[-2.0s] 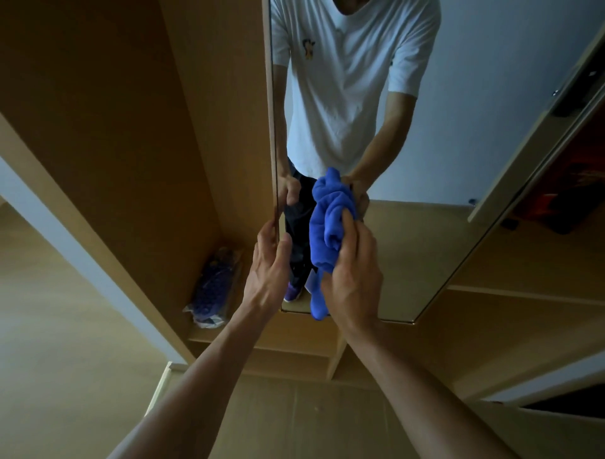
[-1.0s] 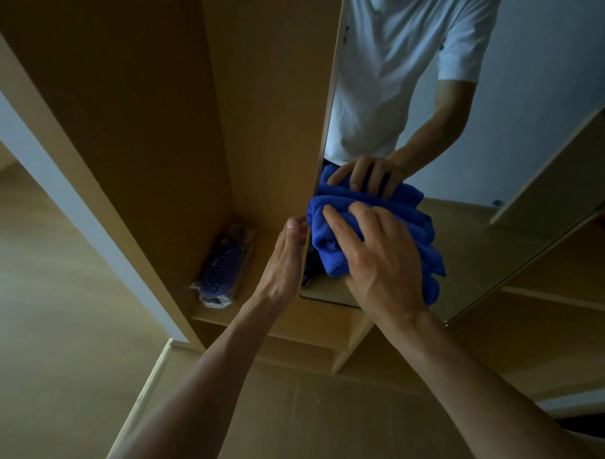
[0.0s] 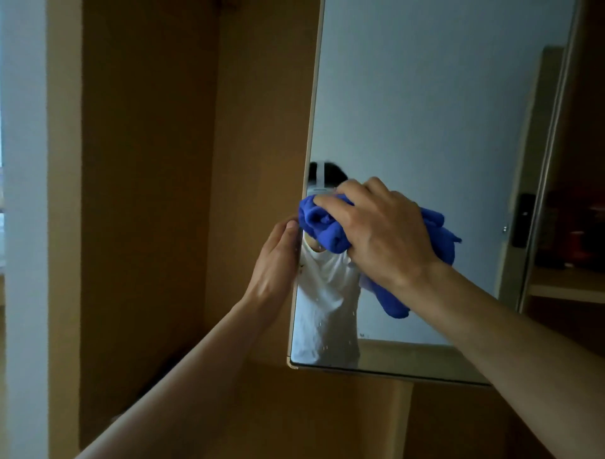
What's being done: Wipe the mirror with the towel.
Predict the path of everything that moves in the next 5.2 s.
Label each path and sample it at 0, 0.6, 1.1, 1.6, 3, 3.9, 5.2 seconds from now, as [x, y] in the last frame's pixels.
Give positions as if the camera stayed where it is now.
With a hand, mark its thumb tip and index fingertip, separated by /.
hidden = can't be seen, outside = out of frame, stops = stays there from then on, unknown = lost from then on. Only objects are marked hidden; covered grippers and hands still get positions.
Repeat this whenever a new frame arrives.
blue towel: [376, 241] [373, 282] [384, 225] [392, 275] [469, 236] [513, 265] [512, 313]
left hand: [295, 219]/[312, 216] [289, 217]/[309, 213] [298, 220]/[304, 216] [322, 230]/[300, 218] [353, 267]/[300, 228] [354, 279]/[300, 237] [348, 284]/[298, 242]
right hand: [348, 223]/[324, 194] [336, 282]/[312, 254] [356, 210]/[329, 178] [353, 283]/[334, 262] [440, 221]/[411, 189] [485, 259]/[452, 226] [510, 296]/[511, 247]

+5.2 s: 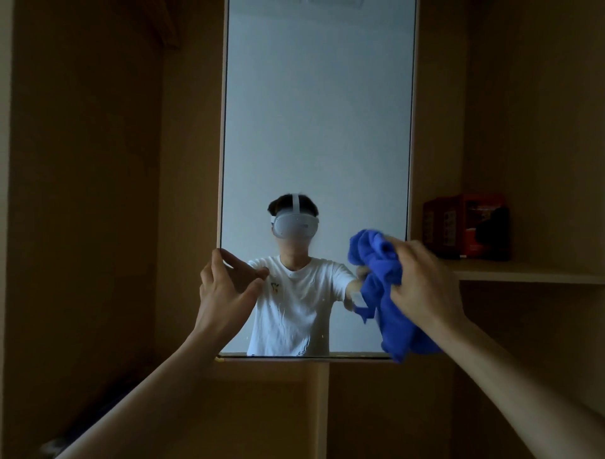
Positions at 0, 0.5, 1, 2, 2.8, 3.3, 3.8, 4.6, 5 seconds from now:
blue towel: [389, 292] [378, 263] [284, 273] [275, 314] [305, 326] [341, 295] [358, 320] [341, 294] [336, 301]
left hand: [260, 280]/[218, 247] [258, 270]/[216, 242] [239, 258]/[224, 244] [202, 268]/[228, 266] [212, 286]/[219, 280] [241, 296]/[217, 278] [248, 322]/[216, 286] stops
right hand: [388, 278]/[385, 239] [383, 244]/[396, 219] [280, 255]/[285, 221] [248, 314]/[232, 294] [278, 341]/[257, 319] [320, 290]/[297, 269] [343, 320]/[316, 290] [322, 284]/[302, 262] [315, 286]/[299, 270]

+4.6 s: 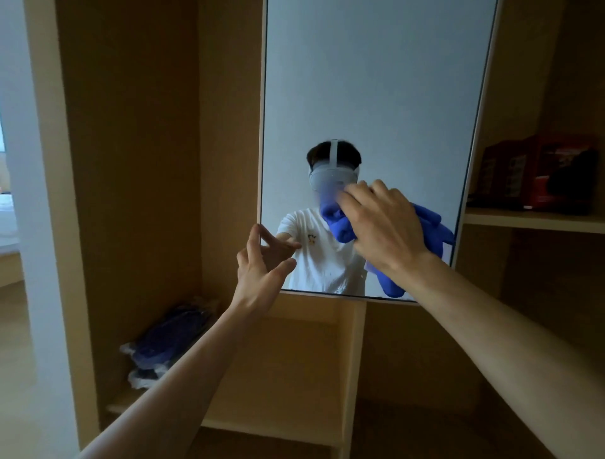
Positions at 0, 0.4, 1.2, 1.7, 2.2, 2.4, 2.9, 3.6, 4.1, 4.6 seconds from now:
blue towel: [386, 235] [379, 241] [382, 234] [385, 269] [440, 261] [442, 292] [455, 259] [397, 268] [295, 266] [315, 280]
left hand: [295, 258]/[257, 223] [292, 257]/[258, 222] [294, 257]/[258, 223] [297, 260]/[258, 224] [302, 267]/[258, 229] [303, 266]/[257, 228] [295, 266]/[256, 228] [279, 249]/[256, 226] [248, 234]/[276, 234] [245, 244]/[274, 249]
right hand: [366, 223]/[346, 200] [358, 225]/[342, 208] [365, 221]/[347, 205] [368, 267]/[348, 240] [418, 272]/[400, 235] [414, 300]/[395, 268] [450, 261]/[439, 217] [402, 257]/[418, 229] [293, 255]/[303, 213] [291, 270]/[278, 243]

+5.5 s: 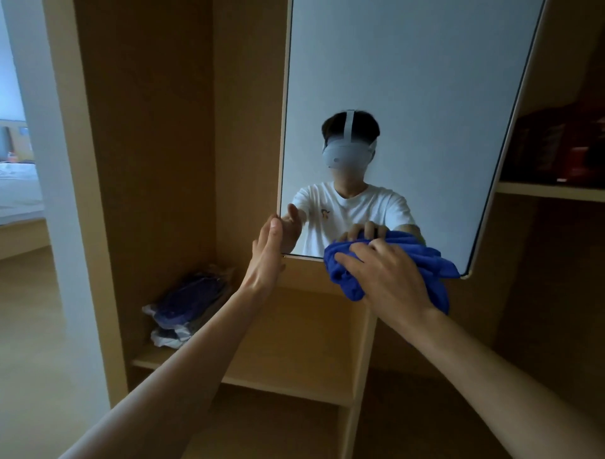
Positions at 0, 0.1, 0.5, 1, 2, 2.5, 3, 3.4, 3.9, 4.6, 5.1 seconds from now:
blue towel: [389, 271] [394, 273] [435, 266] [468, 276] [458, 288] [351, 280] [286, 277] [312, 306] [371, 278] [401, 30] outside
left hand: [276, 217]/[276, 213] [284, 218]/[276, 212] [308, 248]/[276, 217] [311, 254]/[273, 219] [310, 254]/[274, 221] [296, 248]/[274, 222] [268, 220]/[285, 227] [269, 224]/[283, 230] [301, 230]/[282, 203] [353, 29]/outside outside
right hand: [359, 275]/[340, 254] [363, 277]/[345, 258] [418, 260]/[400, 238] [448, 269]/[430, 246] [455, 282]/[465, 251] [352, 281]/[364, 243] [282, 261]/[288, 231] [297, 285]/[289, 263] [364, 274]/[345, 227] [367, 33]/[369, 11] outside

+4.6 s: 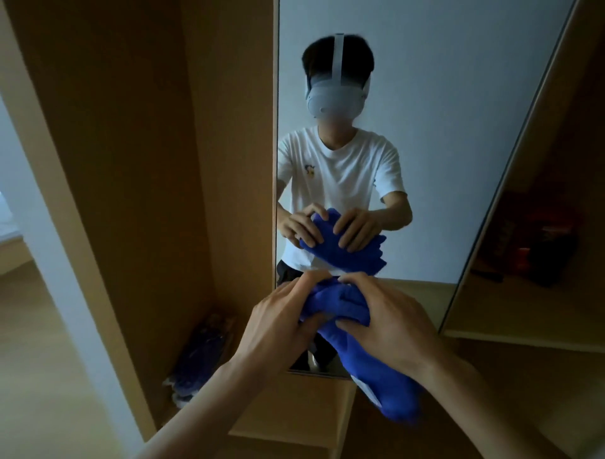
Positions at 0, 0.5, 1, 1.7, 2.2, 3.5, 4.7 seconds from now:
blue towel: [359, 336] [399, 280] [333, 144] outside outside outside [318, 274]
left hand: [326, 314]/[330, 277] [376, 236]/[361, 212] [289, 138]/[297, 96] outside outside [251, 33]/[291, 59] [260, 240]/[283, 252]
right hand: [336, 319]/[338, 285] [368, 238]/[369, 208] [338, 148]/[324, 129] outside outside outside [293, 275]/[286, 259]

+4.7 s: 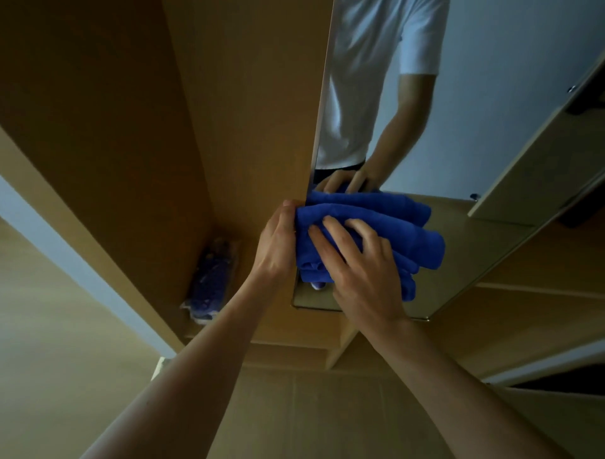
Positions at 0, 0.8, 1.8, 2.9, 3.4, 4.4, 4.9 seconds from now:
blue towel: [364, 246] [333, 320] [381, 276] hidden hidden hidden outside
left hand: [288, 197]/[313, 207] [287, 269]/[299, 281] [312, 178]/[317, 165] unknown
right hand: [333, 246]/[322, 224] [313, 330]/[302, 309] [380, 281]/[357, 234] unknown

